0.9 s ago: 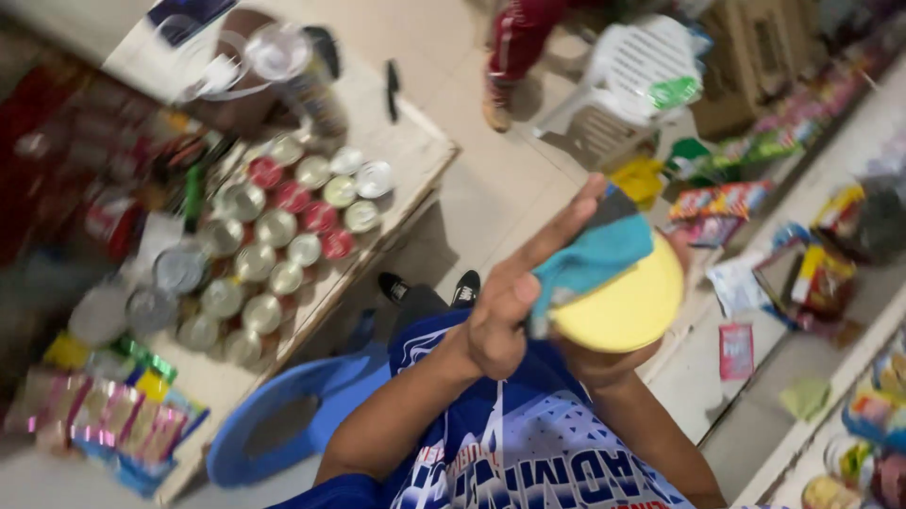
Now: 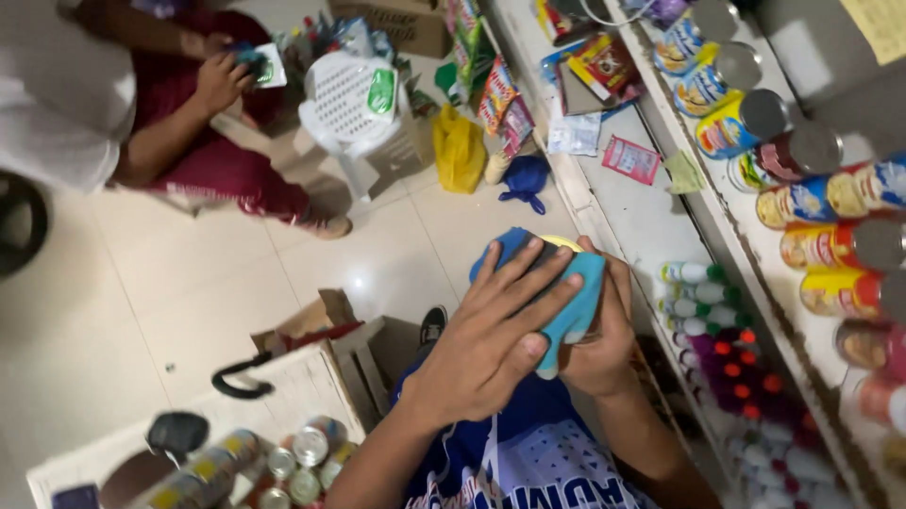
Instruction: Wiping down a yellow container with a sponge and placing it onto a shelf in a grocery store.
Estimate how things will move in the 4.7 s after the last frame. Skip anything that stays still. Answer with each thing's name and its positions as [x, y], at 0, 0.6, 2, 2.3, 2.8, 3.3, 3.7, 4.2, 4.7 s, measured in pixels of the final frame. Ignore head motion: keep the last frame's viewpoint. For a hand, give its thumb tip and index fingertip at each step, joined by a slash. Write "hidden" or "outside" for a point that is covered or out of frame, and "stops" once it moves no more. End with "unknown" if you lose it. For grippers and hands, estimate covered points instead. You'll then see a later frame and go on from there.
round container with yellow lid: [559, 262] [563, 300] [597, 291] [593, 290] [600, 294] [584, 278] [573, 265] [561, 264] [560, 321]
teal and grey striped sponge cloth: [555, 294] [544, 292] [557, 267] [565, 266] [590, 262] [578, 263] [587, 292] [587, 300] [537, 299]
left hand: [541, 334]/[572, 274] [530, 304]/[557, 244] [551, 280]/[553, 214] [571, 287]/[583, 206] [585, 289]/[593, 218] [598, 346]/[622, 293] [595, 330]/[621, 268] [591, 328]/[612, 264] [557, 280]/[577, 229]
right hand: [528, 324]/[580, 249] [511, 321]/[574, 262] [547, 310]/[624, 258] [547, 300]/[619, 251] [547, 318]/[617, 260] [551, 326]/[595, 287] [556, 320]/[597, 271] [548, 327]/[584, 281] [520, 343]/[563, 275]

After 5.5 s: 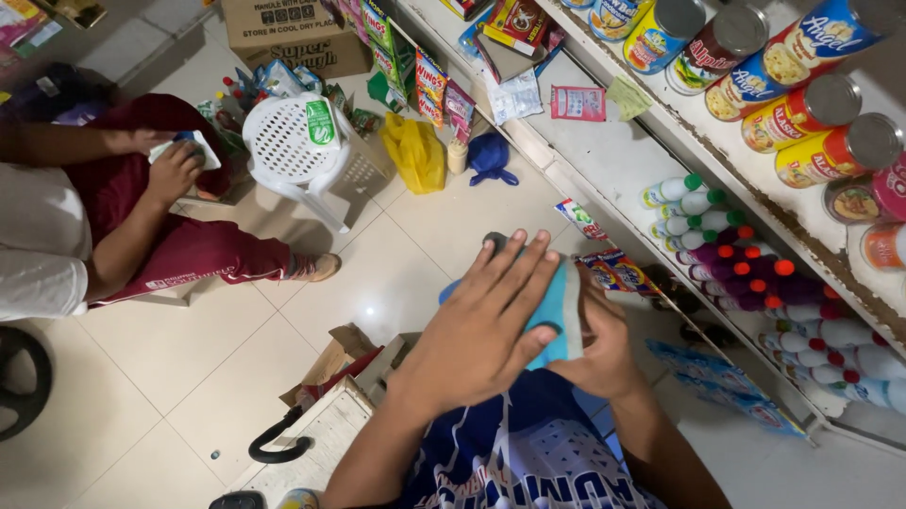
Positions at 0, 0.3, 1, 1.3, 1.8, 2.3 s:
teal and grey striped sponge cloth: [545, 307] [569, 282] [559, 294] [555, 288] [546, 289] [541, 289]
left hand: [554, 332]/[555, 253] [571, 357]/[582, 277] [566, 327]/[566, 247] [549, 313]/[551, 243] [521, 302]/[509, 214] [520, 316]/[511, 218]
right hand: [526, 350]/[545, 288] [561, 314]/[580, 257] [542, 330]/[558, 276] [541, 328]/[571, 255] [550, 327]/[579, 274] [543, 349]/[578, 264]

